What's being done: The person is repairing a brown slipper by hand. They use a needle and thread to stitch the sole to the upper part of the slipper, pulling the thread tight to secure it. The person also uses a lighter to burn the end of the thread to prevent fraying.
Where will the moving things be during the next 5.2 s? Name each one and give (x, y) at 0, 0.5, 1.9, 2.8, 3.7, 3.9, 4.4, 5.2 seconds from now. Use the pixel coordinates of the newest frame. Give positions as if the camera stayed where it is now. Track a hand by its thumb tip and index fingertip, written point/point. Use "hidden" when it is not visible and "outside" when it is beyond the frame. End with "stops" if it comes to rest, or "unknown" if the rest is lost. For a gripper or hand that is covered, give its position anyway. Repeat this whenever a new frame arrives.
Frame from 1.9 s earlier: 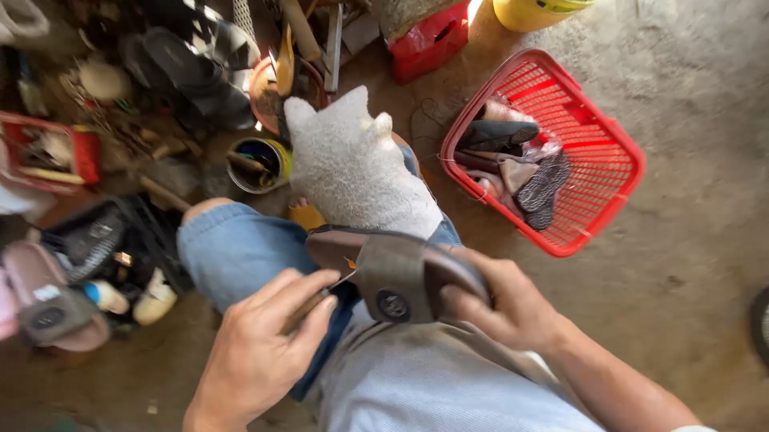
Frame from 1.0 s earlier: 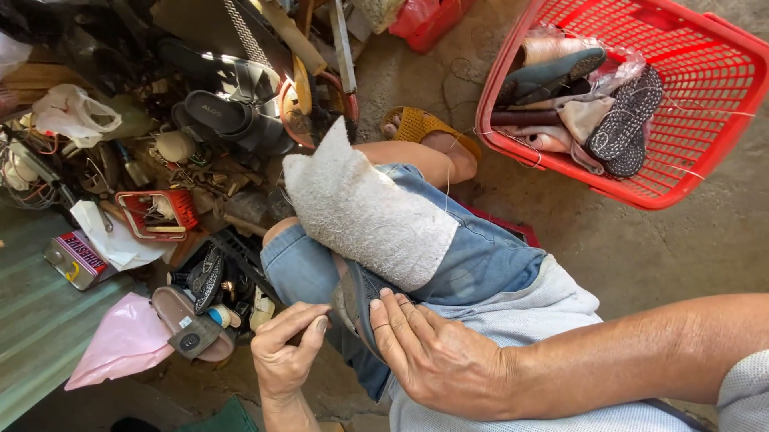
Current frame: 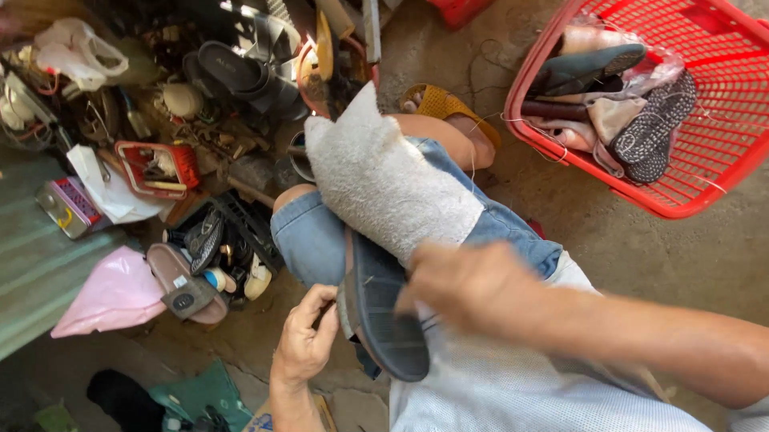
brown slide slipper: (382, 306) (368, 298) (351, 298) (355, 307) (363, 316) (383, 291) (435, 265) (391, 318)
stitching awl needle: (327, 307) (339, 312) (340, 310) (314, 327) (328, 325) (341, 311) (368, 295) (372, 329)
left hand: (335, 313)/(346, 302) (346, 316)/(342, 305) (362, 305)/(336, 324) (326, 323)/(324, 343) (328, 320)/(322, 295) (338, 303)/(339, 304) (362, 287)/(353, 287) (361, 313)/(366, 312)
right hand: (420, 296)/(411, 299) (402, 283)/(389, 271) (378, 311)/(345, 293) (399, 297)/(361, 289) (336, 322)/(327, 280) (410, 353)/(367, 264) (484, 281)/(459, 240) (379, 316)/(376, 306)

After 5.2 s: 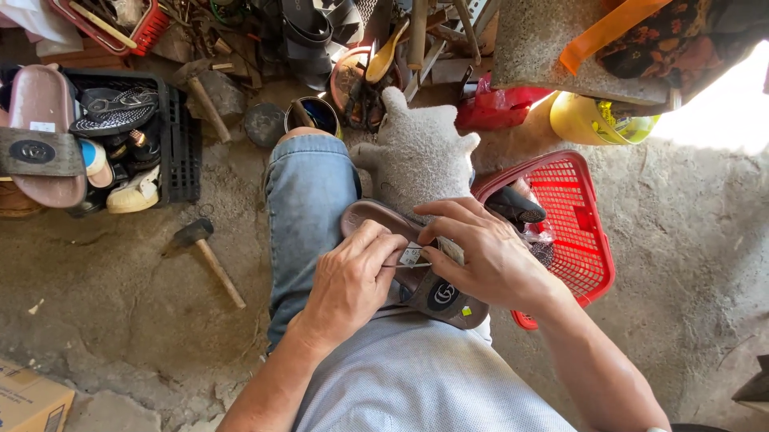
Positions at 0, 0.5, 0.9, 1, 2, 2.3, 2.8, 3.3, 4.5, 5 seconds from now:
brown slide slipper: (417, 266) (421, 265) (425, 267) (427, 266) (428, 265) (426, 263) (426, 263) (418, 260) (442, 260) (437, 258)
stitching awl needle: (396, 266) (398, 262) (388, 253) (387, 252) (391, 256) (389, 252) (390, 250) (397, 271) (465, 253) (462, 227)
left hand: (398, 248)/(404, 249) (402, 241)/(414, 242) (407, 237)/(419, 221) (407, 237)/(419, 216) (408, 240)/(418, 196) (412, 246)/(414, 198) (432, 251)/(435, 234) (420, 256)/(428, 258) (463, 251)/(431, 256) (440, 213)/(426, 230)
right hand: (428, 253)/(429, 244) (429, 247)/(435, 244) (432, 241)/(427, 238) (434, 241)/(426, 239) (426, 235)/(419, 234) (432, 229)/(429, 224) (434, 231)/(431, 226) (438, 251)/(441, 220) (464, 317)/(466, 231) (468, 314)/(472, 232)

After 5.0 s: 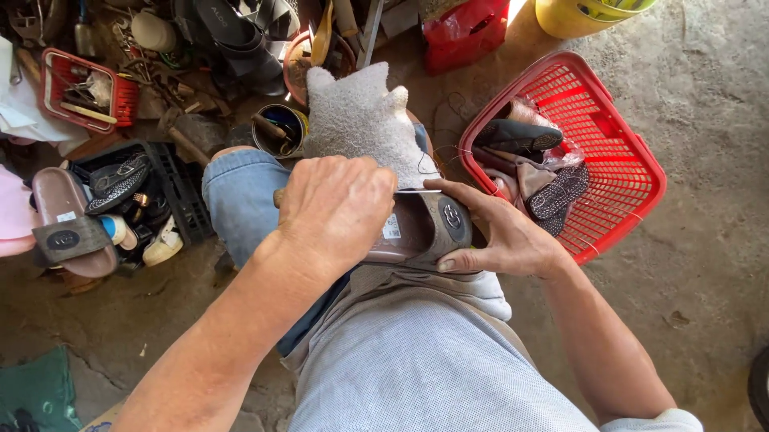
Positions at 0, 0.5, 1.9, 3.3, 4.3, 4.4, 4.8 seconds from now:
brown slide slipper: (402, 228) (410, 231) (400, 230) (350, 233) stops
stitching awl needle: (402, 192) (408, 242) (397, 230) (252, 269) (241, 276) (245, 279) (256, 284)
left hand: (373, 187)/(365, 209) (392, 237)/(374, 246) (376, 229)/(367, 238) (287, 268)/(293, 266) (264, 273)/(267, 270) (267, 267)/(274, 272) (275, 266)/(280, 255)
right hand: (441, 277)/(429, 189) (438, 279)/(430, 187) (416, 279)/(419, 191) (363, 271)/(377, 219) (519, 204)/(521, 177) (466, 206)/(469, 185) (377, 268)/(401, 283)

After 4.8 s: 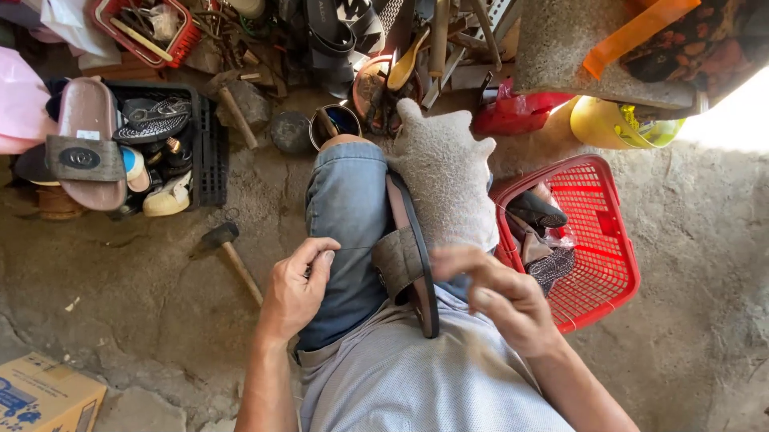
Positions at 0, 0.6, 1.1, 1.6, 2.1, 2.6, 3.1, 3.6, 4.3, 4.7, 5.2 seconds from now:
brown slide slipper: (408, 254) (412, 261) (417, 235) (443, 231) (469, 219) (478, 225) (475, 223) (455, 218) (445, 229) stops
stitching awl needle: (305, 270) (295, 263) (385, 263) (461, 235) (464, 180) (462, 179) (460, 179) (459, 179) (416, 207) (396, 220) (388, 221)
left hand: (329, 259)/(337, 250) (316, 262)/(307, 229) (344, 299)/(363, 259) (422, 254)/(444, 236) (446, 185)/(440, 189) (469, 164)/(457, 169) (470, 166)/(455, 169) (447, 177)/(456, 167) (364, 249)/(376, 231) (391, 236)/(401, 223) (386, 233)/(394, 219)
right hand: (476, 299)/(485, 318) (421, 329)/(440, 248) (459, 267)/(459, 203) (511, 251)/(494, 206) (553, 193)/(520, 183) (546, 192)/(515, 182) (542, 192)/(510, 182) (515, 218)/(494, 210) (465, 281)/(477, 237) (473, 281)/(475, 240) (474, 278)/(477, 236)

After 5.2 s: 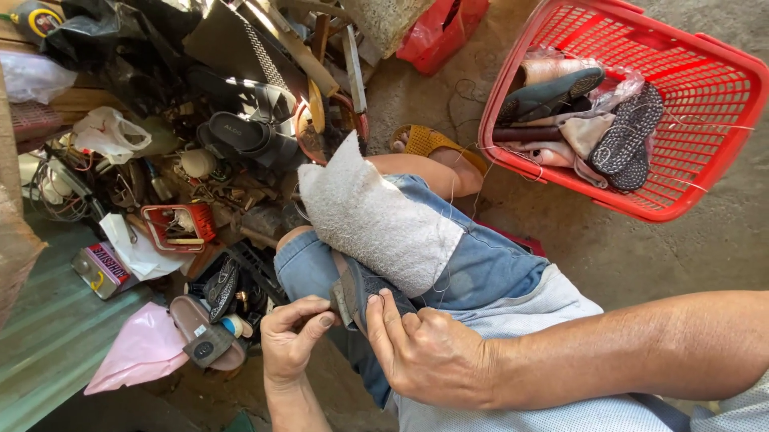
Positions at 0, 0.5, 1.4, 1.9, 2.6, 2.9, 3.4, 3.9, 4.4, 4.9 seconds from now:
brown slide slipper: (357, 294) (360, 288) (380, 309) (347, 321) (349, 314) (354, 312) (354, 313) (362, 306) (362, 320) (332, 342)
stitching awl needle: (324, 312) (324, 308) (340, 336) (327, 353) (332, 341) (331, 345) (339, 344) (346, 332) (348, 339) (320, 353)
left hand: (331, 321)/(328, 306) (331, 312)/(330, 298) (355, 341)/(351, 333) (335, 356)/(328, 353) (345, 352)/(343, 339) (349, 353)/(335, 345) (355, 348)/(309, 284) (368, 340)/(344, 328) (361, 346)/(348, 336) (336, 351)/(320, 355)
right hand: (396, 336)/(367, 302) (396, 329)/(367, 296) (425, 253)/(440, 258) (388, 344)/(385, 341) (376, 335)/(353, 306) (380, 325)/(347, 296) (390, 328)/(362, 324) (384, 308)/(385, 303) (377, 343)/(361, 314) (321, 342)/(314, 326)

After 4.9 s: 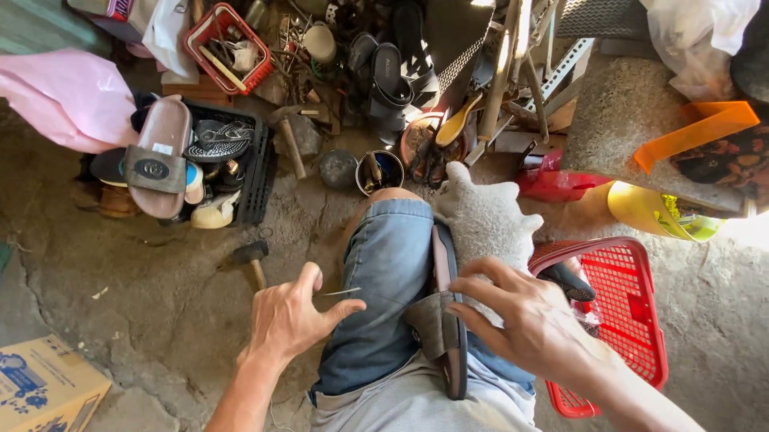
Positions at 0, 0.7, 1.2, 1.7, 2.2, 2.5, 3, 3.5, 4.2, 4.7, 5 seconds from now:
brown slide slipper: (443, 314) (447, 330) (454, 331) (465, 335) (465, 335) (465, 335) (483, 342) (489, 356) (484, 341) stops
stitching awl needle: (330, 294) (342, 305) (373, 300) (404, 326) (440, 337) (449, 328) (464, 327) (458, 335) (479, 336) (480, 328) (486, 337)
left hand: (362, 309)/(313, 292) (386, 318)/(345, 299) (385, 293)/(383, 288) (392, 313)/(413, 299) (433, 316)/(442, 311) (438, 312)/(452, 303) (465, 332)/(474, 316) (462, 337)/(463, 334) (485, 326)/(489, 325) (490, 320)/(501, 310) (476, 315)/(474, 318)
right hand: (457, 310)/(455, 292) (396, 282)/(405, 279) (450, 324)/(452, 288) (542, 358)/(508, 380) (587, 358)/(567, 375) (514, 379)/(540, 350) (508, 383)/(510, 343) (517, 394)/(507, 366) (535, 362)/(525, 337) (530, 357)/(523, 335) (532, 355)/(529, 336)

